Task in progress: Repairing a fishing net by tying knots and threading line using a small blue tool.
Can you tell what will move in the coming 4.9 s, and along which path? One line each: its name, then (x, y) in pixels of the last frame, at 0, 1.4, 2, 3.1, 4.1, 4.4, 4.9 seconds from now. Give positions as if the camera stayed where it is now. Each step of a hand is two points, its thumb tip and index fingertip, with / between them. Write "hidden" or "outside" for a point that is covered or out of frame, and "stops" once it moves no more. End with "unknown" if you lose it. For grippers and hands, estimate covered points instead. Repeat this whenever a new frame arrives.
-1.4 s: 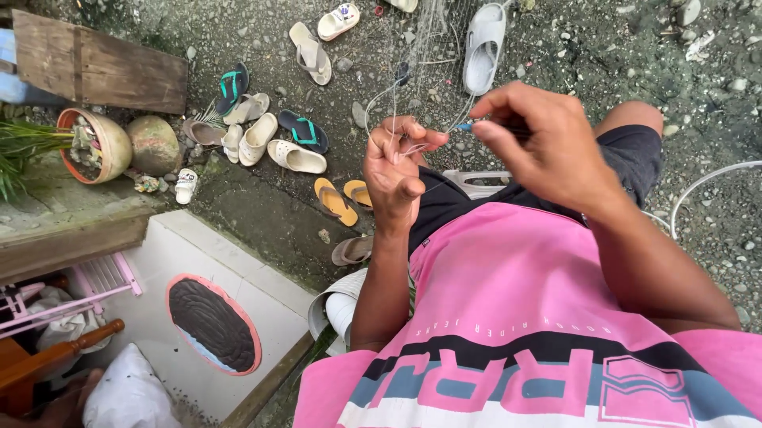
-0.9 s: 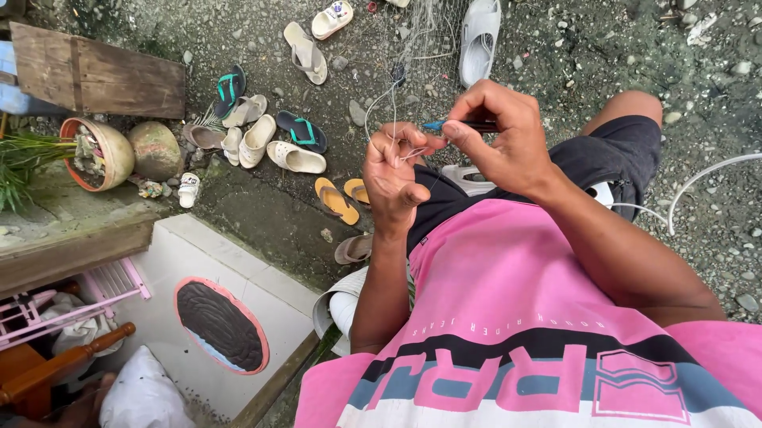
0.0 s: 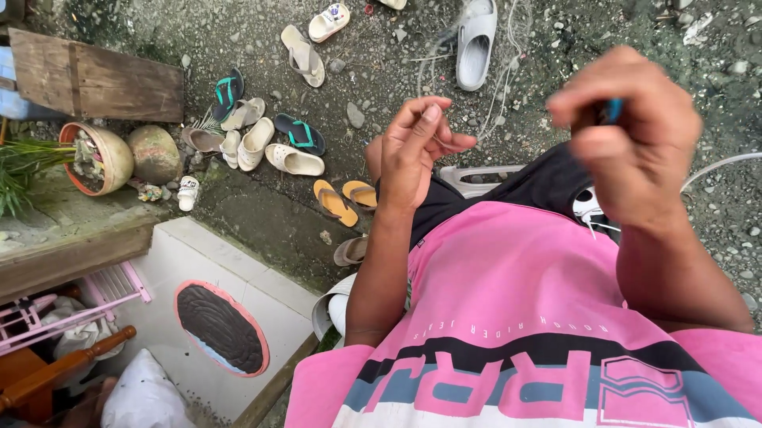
small blue netting needle: (611, 112) (575, 104) (579, 79) (600, 84) (504, 133) (505, 134) (509, 149)
translucent fishing net with white cord: (446, 65) (411, 68) (409, 49) (475, 49) (456, 58) (462, 56) (464, 58)
left hand: (434, 116)/(448, 108) (387, 131)/(397, 140) (406, 135)/(394, 126) (470, 138)/(464, 123) (453, 140)/(454, 130) (452, 141)/(450, 132) (457, 151)/(445, 142)
right hand: (579, 132)/(564, 101) (530, 117)/(520, 122) (537, 92)/(528, 99) (542, 88)/(517, 94) (474, 139)/(475, 139) (480, 134)/(485, 136) (482, 147)/(484, 148)

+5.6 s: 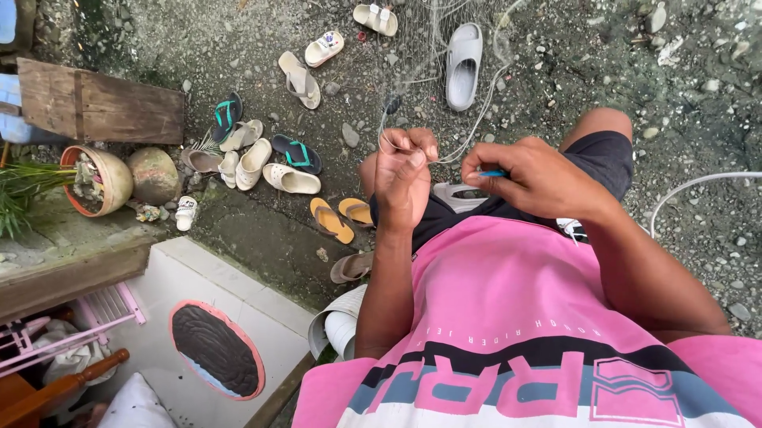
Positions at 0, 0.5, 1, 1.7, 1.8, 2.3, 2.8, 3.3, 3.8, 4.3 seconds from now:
small blue netting needle: (492, 174) (506, 108) (497, 85) (478, 235) (493, 255) (486, 283) (503, 250) (566, 138) (474, 164) (475, 163)
translucent fishing net with white cord: (429, 71) (433, 56) (447, 46) (425, 71) (423, 71) (424, 49) (401, 43) (385, 46) (398, 35) (419, 38)
left hand: (420, 156)/(402, 152) (452, 146)/(419, 135) (461, 144)/(440, 129) (432, 154)/(429, 144) (427, 158)/(428, 148) (408, 152)/(407, 146) (388, 161)/(377, 154) (363, 166)/(354, 151) (388, 160)/(385, 149) (402, 138)/(400, 129)
right hand: (468, 176)/(471, 179) (485, 118)/(489, 137) (467, 108)/(486, 121) (478, 217)/(454, 194) (481, 243)/(458, 217) (462, 283)/(447, 254) (487, 262)/(463, 230) (527, 146)/(514, 153) (432, 162)/(427, 143) (435, 152)/(423, 155)

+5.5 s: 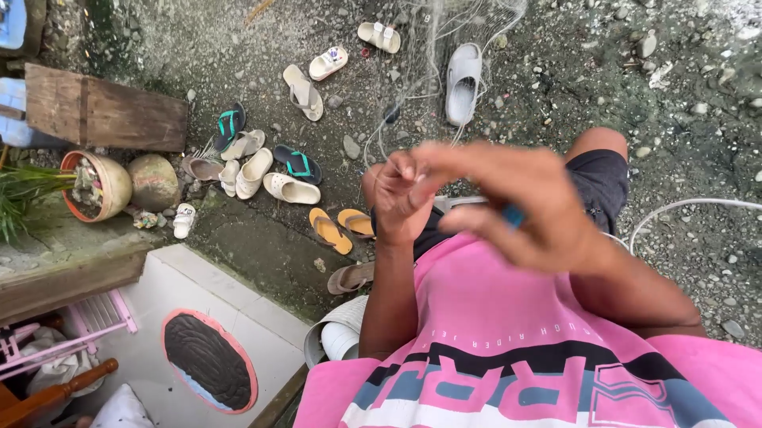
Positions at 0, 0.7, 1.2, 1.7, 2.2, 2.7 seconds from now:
small blue netting needle: (513, 215) (407, 167) (409, 163) (384, 166) (439, 191) (455, 196)
translucent fishing net with white cord: (429, 74) (396, 98) (397, 95) (390, 89) (367, 109) (373, 113)
left hand: (414, 186)/(411, 182) (366, 174)/(382, 191) (366, 167)/(383, 181) (348, 167)/(362, 178) (342, 173)/(347, 179) (348, 171)/(358, 173)
right hand: (444, 224)/(426, 156) (403, 158)/(406, 152) (406, 149)/(407, 151) (356, 192)/(355, 181) (411, 217)/(421, 178) (430, 207)/(416, 198)

